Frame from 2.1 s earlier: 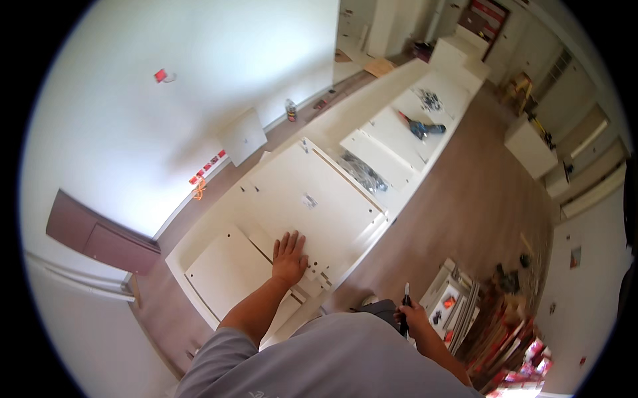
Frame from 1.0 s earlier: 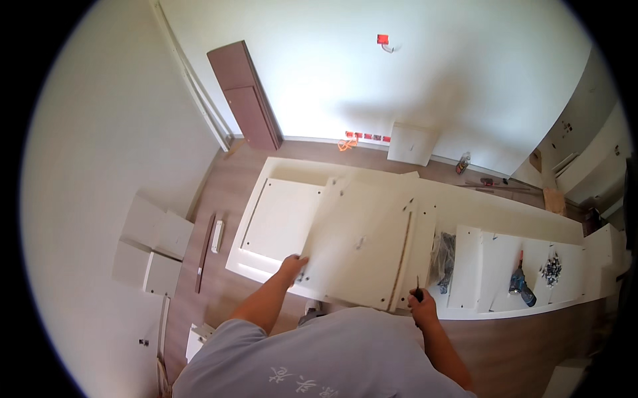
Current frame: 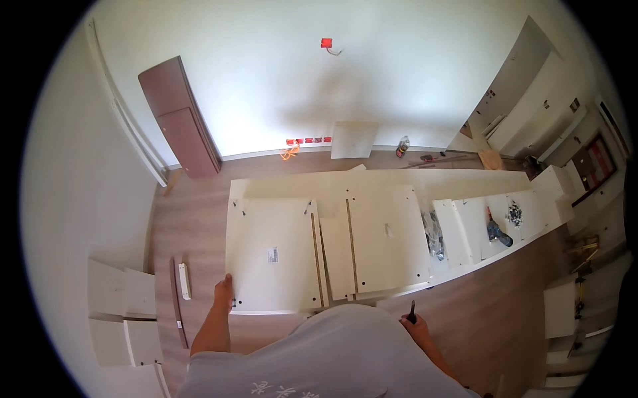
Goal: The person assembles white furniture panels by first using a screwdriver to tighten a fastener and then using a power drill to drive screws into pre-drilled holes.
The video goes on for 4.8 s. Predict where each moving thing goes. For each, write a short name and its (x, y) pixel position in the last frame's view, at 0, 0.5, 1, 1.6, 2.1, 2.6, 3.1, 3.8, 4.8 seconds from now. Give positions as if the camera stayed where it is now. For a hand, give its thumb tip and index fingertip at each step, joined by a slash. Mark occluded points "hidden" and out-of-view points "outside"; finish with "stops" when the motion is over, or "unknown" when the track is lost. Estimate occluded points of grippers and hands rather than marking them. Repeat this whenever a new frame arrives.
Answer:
slim black hand tool: (412, 316) (443, 287) (459, 247) stops
blue cordless drill with red bit: (495, 231) (495, 231) (495, 231) (495, 231) (495, 231) (495, 231) (495, 231) (489, 235) (447, 263)
handful of connector screws: hidden hidden hidden (509, 217) (511, 219) (495, 218) (464, 235) (420, 253) (404, 267)
left hand: (228, 274)/(235, 285) (240, 286)/(225, 280) (378, 278)/(372, 257) (380, 303)/(362, 273) (382, 300)/(365, 269) (436, 240)/(432, 240) (452, 228)/(461, 231) (415, 243)/(420, 245) (403, 253)/(408, 260)
right hand: (402, 320)/(404, 316) (434, 284)/(435, 282) (468, 246)/(471, 236) (504, 220)/(510, 216) (510, 221)/(511, 216) (494, 217)/(493, 214) (474, 237)/(472, 228) (495, 243)/(493, 226) (447, 276)/(441, 268)

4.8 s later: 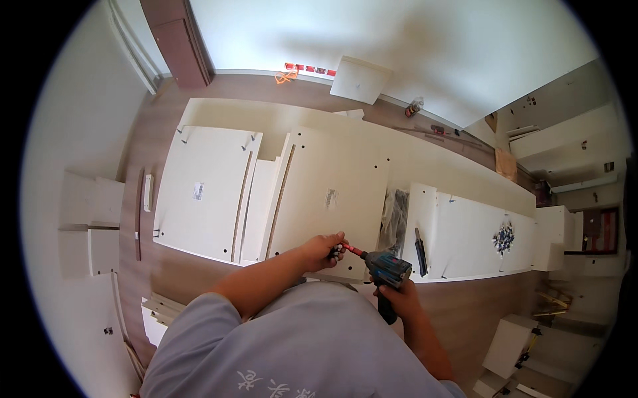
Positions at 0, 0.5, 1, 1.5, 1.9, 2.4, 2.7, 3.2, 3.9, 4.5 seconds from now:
blue cordless drill with red bit: (388, 272) (388, 244) (412, 207) (431, 237) (419, 259) (407, 244) (402, 217) (411, 160) stops
handful of connector screws: (336, 252) (318, 254) (322, 206) (381, 213) (360, 216) (344, 222) (339, 222) (321, 231) (323, 228) (323, 209)
left hand: (342, 233)/(346, 244) (327, 240)/(329, 244) (330, 196)/(328, 200) (380, 211)/(377, 204) (369, 205)/(367, 208) (351, 209)/(355, 214) (345, 210)/(348, 213) (329, 220)/(329, 222) (335, 225)/(335, 223) (328, 213)/(327, 207)
right hand: (381, 287)/(379, 273) (381, 258)/(380, 248) (406, 217)/(404, 214) (420, 248)/(421, 237) (410, 273)/(409, 259) (401, 259)/(395, 250) (396, 233)/(395, 226) (408, 174)/(409, 174) (404, 171)/(405, 171) (408, 170)/(407, 167)

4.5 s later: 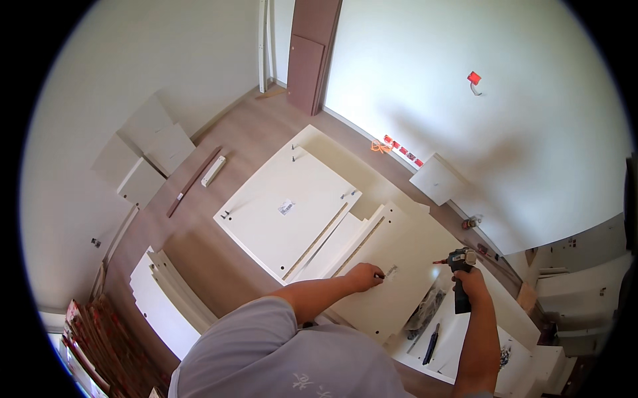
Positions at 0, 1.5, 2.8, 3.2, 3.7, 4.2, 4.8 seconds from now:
blue cordless drill with red bit: (462, 265) (422, 222) (418, 302) (414, 311) (412, 304) (415, 294) (431, 226)
handful of connector screws: (378, 277) (377, 279) (361, 274) (359, 277) (363, 280) stops
left hand: (381, 282)/(381, 277) (381, 282)/(378, 278) (366, 267)/(370, 266) (368, 267)/(370, 265) (371, 269)/(373, 268) (373, 269)/(375, 263) (372, 279)/(375, 273)
right hand: (457, 273)/(456, 271) (416, 234)/(416, 236) (410, 317)/(409, 305) (407, 325)/(405, 314) (405, 319)/(404, 307) (409, 307)/(407, 297) (425, 235)/(423, 233)

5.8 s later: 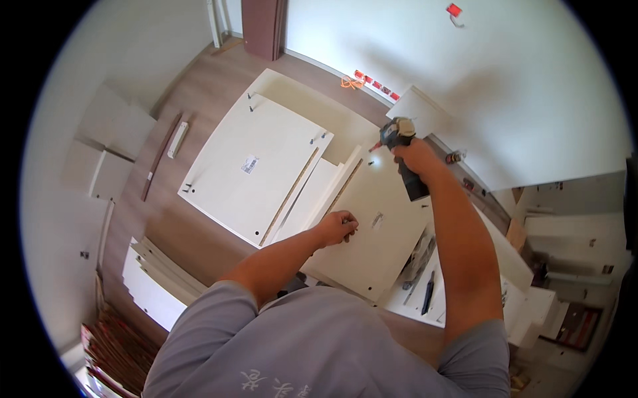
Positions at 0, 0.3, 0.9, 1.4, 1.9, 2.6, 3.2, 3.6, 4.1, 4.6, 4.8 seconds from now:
white grooved panel with label: (378, 221) (378, 221) (378, 221) (378, 221) (378, 221) (356, 215) (348, 218) stops
blue cordless drill with red bit: (399, 136) (422, 215) (407, 297) (406, 296) (406, 286) (383, 275) (391, 291) (384, 281) (384, 281) (431, 238) (441, 219)
handful of connector screws: (349, 231) (319, 231) (342, 254) (335, 242) (293, 213) (278, 213) (319, 225) (330, 235) (336, 241) (311, 245) (315, 244)
left hand: (356, 226)/(355, 228) (328, 220)/(332, 221) (353, 243)/(354, 245) (338, 220)/(352, 232) (310, 218)/(296, 215) (293, 222)/(280, 217) (323, 209)/(329, 215) (337, 222)/(339, 223) (342, 226)/(343, 229) (329, 236)/(325, 240) (333, 237)/(328, 241)
right hand: (394, 153)/(399, 153) (417, 231)/(414, 221) (398, 312)/(397, 297) (397, 311)/(396, 296) (394, 298)/(393, 287) (375, 289)/(373, 276) (382, 308)/(383, 295) (375, 300)/(374, 291) (376, 297)/(377, 289) (420, 246)/(421, 242) (431, 229)/(433, 227)

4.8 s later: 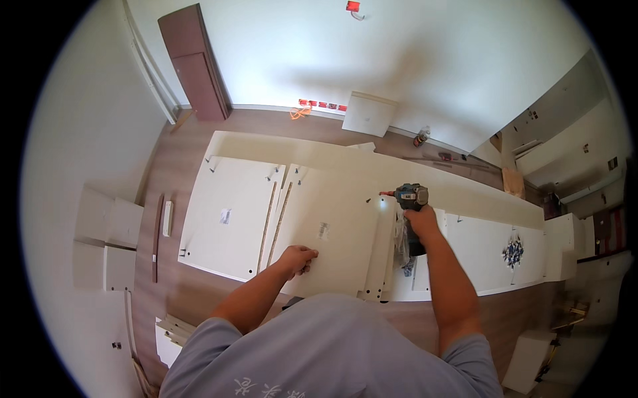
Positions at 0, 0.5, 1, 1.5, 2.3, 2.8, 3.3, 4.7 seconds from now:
white grooved panel with label: (324, 231) (324, 231) (324, 231) (322, 230) (314, 240) (243, 253) (231, 229) (230, 234)
blue cordless drill with red bit: (412, 200) (402, 182) (398, 182) (429, 285) (458, 292) (439, 283) (421, 302) (396, 311)
handful of connector screws: (304, 264) (307, 264) (305, 274) (295, 301) (285, 308) (238, 319) (225, 297) (338, 283)
left hand: (317, 253)/(315, 258) (319, 254)/(316, 259) (317, 264)/(314, 269) (291, 278)/(292, 290) (271, 286)/(278, 286) (221, 300)/(227, 301) (212, 275)/(221, 284) (341, 269)/(343, 271)
right hand: (405, 212)/(408, 210) (403, 198)/(405, 200) (403, 198)/(407, 194) (427, 298)/(425, 286) (451, 303)/(452, 290) (433, 298)/(433, 282) (411, 315)/(415, 300) (391, 327)/(390, 316)

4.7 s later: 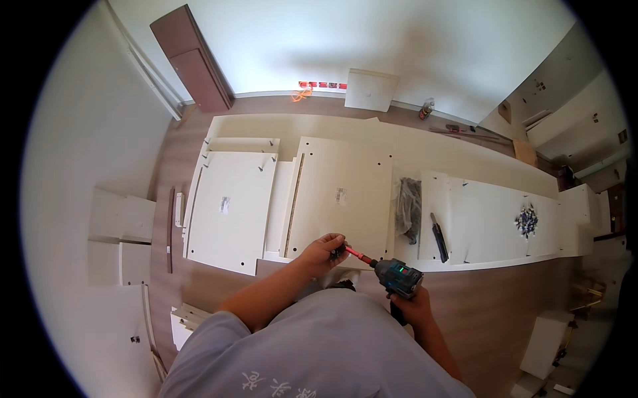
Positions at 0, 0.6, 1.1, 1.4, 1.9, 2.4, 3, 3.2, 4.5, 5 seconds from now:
blue cordless drill with red bit: (399, 280) (420, 276) (420, 273) (412, 269) (405, 267) (403, 272) (420, 271) (419, 269) (404, 263) (388, 255)
handful of connector screws: (337, 251) (358, 255) (347, 241) (352, 242) (349, 243) (353, 250) (329, 238) (329, 238) (340, 241) (348, 244)
left hand: (340, 235)/(343, 237) (359, 239)/(365, 242) (339, 228)/(347, 230) (343, 231)/(350, 233) (342, 231)/(349, 234) (352, 236)/(357, 239) (329, 225)/(330, 229) (331, 224)/(332, 229) (337, 227)/(341, 231) (345, 231)/(349, 234)
right hand: (394, 297)/(393, 285) (414, 292)/(413, 280) (414, 291)/(413, 280) (406, 287)/(406, 275) (400, 285)/(400, 274) (399, 289)/(398, 279) (417, 287)/(418, 280) (418, 285)/(422, 275) (404, 282)/(407, 270) (390, 274)/(392, 263)

